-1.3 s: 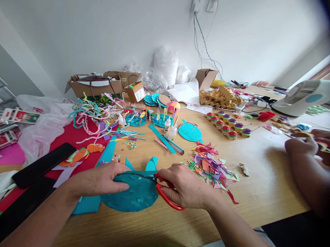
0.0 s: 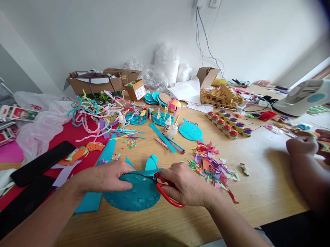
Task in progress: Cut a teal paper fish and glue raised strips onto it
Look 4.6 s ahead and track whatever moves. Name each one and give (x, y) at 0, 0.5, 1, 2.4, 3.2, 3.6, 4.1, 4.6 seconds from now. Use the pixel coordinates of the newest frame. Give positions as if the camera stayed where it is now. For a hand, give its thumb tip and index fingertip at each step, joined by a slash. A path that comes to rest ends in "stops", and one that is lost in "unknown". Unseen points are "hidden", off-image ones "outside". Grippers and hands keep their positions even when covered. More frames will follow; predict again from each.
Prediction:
teal paper-covered disc: (131, 192) (132, 192) (133, 194) (134, 191) (132, 194) (122, 193) (124, 173) (129, 163)
red-handled scissors: (161, 185) (162, 185) (162, 186) (162, 186) (161, 186) (175, 184) (186, 193) (188, 186)
large teal paper offcut: (151, 167) (151, 166) (152, 167) (151, 165) (150, 167) (147, 187) stops
left hand: (129, 188)/(124, 187) (131, 188)/(128, 189) (130, 189)/(131, 194) (133, 184)/(134, 188) (134, 186)/(137, 187) (123, 185)/(130, 178) (120, 162)/(125, 153) (121, 158)/(124, 146)
right hand: (157, 187)/(164, 186) (158, 185)/(164, 185) (159, 186)/(167, 187) (159, 187)/(165, 187) (157, 188)/(165, 189) (172, 182)/(177, 187) (187, 191)/(188, 191) (189, 181)/(191, 188)

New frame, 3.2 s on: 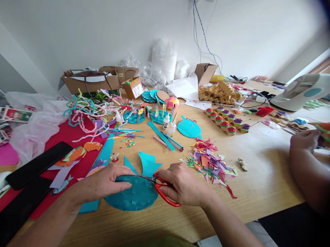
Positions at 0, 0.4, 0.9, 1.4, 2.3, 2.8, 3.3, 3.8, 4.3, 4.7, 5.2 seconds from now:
teal paper-covered disc: (130, 193) (120, 193) (122, 173) (126, 163) (135, 167) (90, 148) (86, 154) (91, 159) (119, 174) (135, 183) (135, 183)
red-handled scissors: (159, 185) (174, 182) (185, 190) (187, 184) stops
large teal paper offcut: (148, 165) (146, 186) (146, 186) (146, 186) (146, 186) (146, 186) (142, 179) (146, 173) (178, 129) hidden hidden
left hand: (132, 185)/(136, 186) (122, 185)/(129, 177) (118, 161)/(123, 152) (118, 157)/(121, 145) (109, 158)/(111, 146) (81, 151)/(76, 138) (72, 154)/(68, 142) (78, 156)/(75, 145) (108, 165)/(107, 154) (125, 164)/(125, 151) (135, 142)/(144, 152)
right hand: (156, 186)/(163, 187) (171, 180)/(176, 184) (186, 188)/(188, 187) (188, 178)/(190, 185) (157, 164)/(156, 161) (157, 160)/(155, 156) (155, 160)/(154, 159) (163, 155)/(156, 153) (213, 126)/(209, 120) (187, 121)/(182, 116) (162, 133)/(155, 133)

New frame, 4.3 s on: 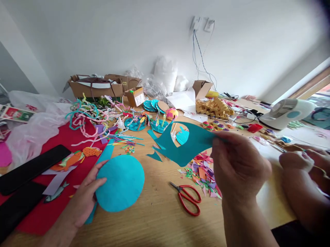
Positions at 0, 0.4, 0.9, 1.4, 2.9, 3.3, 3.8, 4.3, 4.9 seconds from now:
teal paper-covered disc: (120, 183) (137, 193) stops
red-handled scissors: (186, 196) (186, 196) (186, 196) (187, 196) (177, 173) (184, 175) (188, 188) (166, 186) (165, 181)
large teal paper offcut: (192, 145) (184, 143) (176, 167) (156, 155) (159, 161) (163, 164) (153, 160) (157, 158) (159, 160)
left hand: (109, 172)/(108, 161) (126, 171)/(127, 159) (144, 151)/(150, 161) (137, 150)/(136, 161) (139, 153)/(134, 161) (139, 153)/(138, 160) (142, 153)/(141, 158) (145, 155)/(144, 153) (148, 159)/(147, 157)
right hand: (214, 141)/(211, 136) (191, 134)/(186, 130) (168, 144)/(161, 144) (187, 189)/(189, 193) (165, 175)/(173, 172) (171, 176)/(178, 175) (181, 187)/(174, 197) (156, 179)/(157, 195) (152, 177)/(158, 190)

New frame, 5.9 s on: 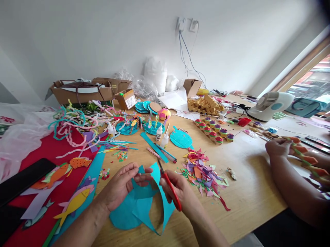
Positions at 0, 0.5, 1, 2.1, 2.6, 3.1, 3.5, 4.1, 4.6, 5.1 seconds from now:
red-handled scissors: (169, 184) (173, 180) (195, 172) (184, 188) (162, 157) (153, 169) (145, 203) (146, 199) (154, 184) (159, 203)
large teal paper offcut: (161, 185) (167, 189) (174, 193) (174, 193) (151, 155) (126, 139) (122, 141) (126, 146) (131, 159) (121, 146)
triangular teal paper scrap: hidden hidden (187, 182) (210, 182) stops
left hand: (141, 169)/(139, 172) (153, 172)/(152, 176) (160, 168)/(160, 159) (146, 196)/(152, 193) (151, 183)/(147, 159) (129, 155)/(123, 158) (130, 149)/(128, 147) (133, 153)/(133, 154) (140, 164)/(137, 168) (132, 161)/(126, 165)
right hand: (156, 178)/(163, 187) (159, 189)/(161, 178) (182, 174)/(186, 169) (185, 187)/(184, 191) (161, 158)/(164, 161) (135, 168)/(144, 173) (135, 195)/(142, 208) (139, 186)/(139, 204) (146, 175)/(143, 182) (149, 192)/(151, 204)

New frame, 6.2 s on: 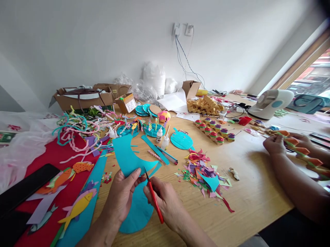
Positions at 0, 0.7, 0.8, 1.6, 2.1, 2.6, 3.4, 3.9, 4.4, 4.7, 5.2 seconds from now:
red-handled scissors: (153, 194) (152, 192) (152, 192) (155, 196) (176, 230) (173, 225) stops
large teal paper offcut: (127, 156) (130, 163) (130, 162) (132, 172) (126, 173) (130, 171) (128, 169) (132, 180) (133, 199) (138, 172) (149, 149)
thin curved teal paper scrap: hidden hidden hidden (156, 179) (157, 188) (161, 188) (201, 168) stops
left hand: (144, 169)/(140, 167) (143, 172)/(142, 170) (143, 173)/(141, 172) (142, 182)/(137, 186) (135, 183)/(129, 186) (138, 187)/(132, 193) (137, 186)/(133, 194) (141, 194)/(133, 205) (138, 198)/(135, 197) (145, 193)/(138, 207) (128, 188)/(130, 192)
right hand: (143, 186)/(151, 197) (143, 185)/(150, 197) (143, 185)/(150, 198) (146, 189)/(152, 203) (181, 227)/(179, 231) (177, 205)/(177, 210) (211, 171)/(208, 170) (167, 186)/(162, 182) (146, 195)/(138, 191) (145, 181)/(149, 189) (158, 153)/(156, 156)

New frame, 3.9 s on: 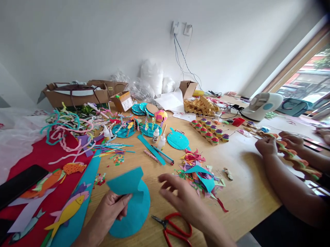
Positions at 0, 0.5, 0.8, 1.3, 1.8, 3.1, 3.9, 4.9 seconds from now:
large teal paper offcut: (126, 183) (128, 203) (133, 174) (145, 149) (137, 144) (136, 144) (138, 144) (140, 151)
left hand: (136, 197)/(128, 208) (133, 201)/(129, 200) (141, 195)/(132, 210) (122, 191)/(124, 194) (110, 223)/(124, 200) (106, 232)/(124, 204) (106, 231)/(123, 204) (67, 182)/(69, 185)
right hand: (163, 188)/(158, 183) (141, 197)/(133, 194) (141, 182)/(144, 191) (154, 154)/(152, 156) (145, 151)/(142, 152) (140, 155)/(137, 155) (141, 152)/(138, 152) (153, 181)/(149, 179)

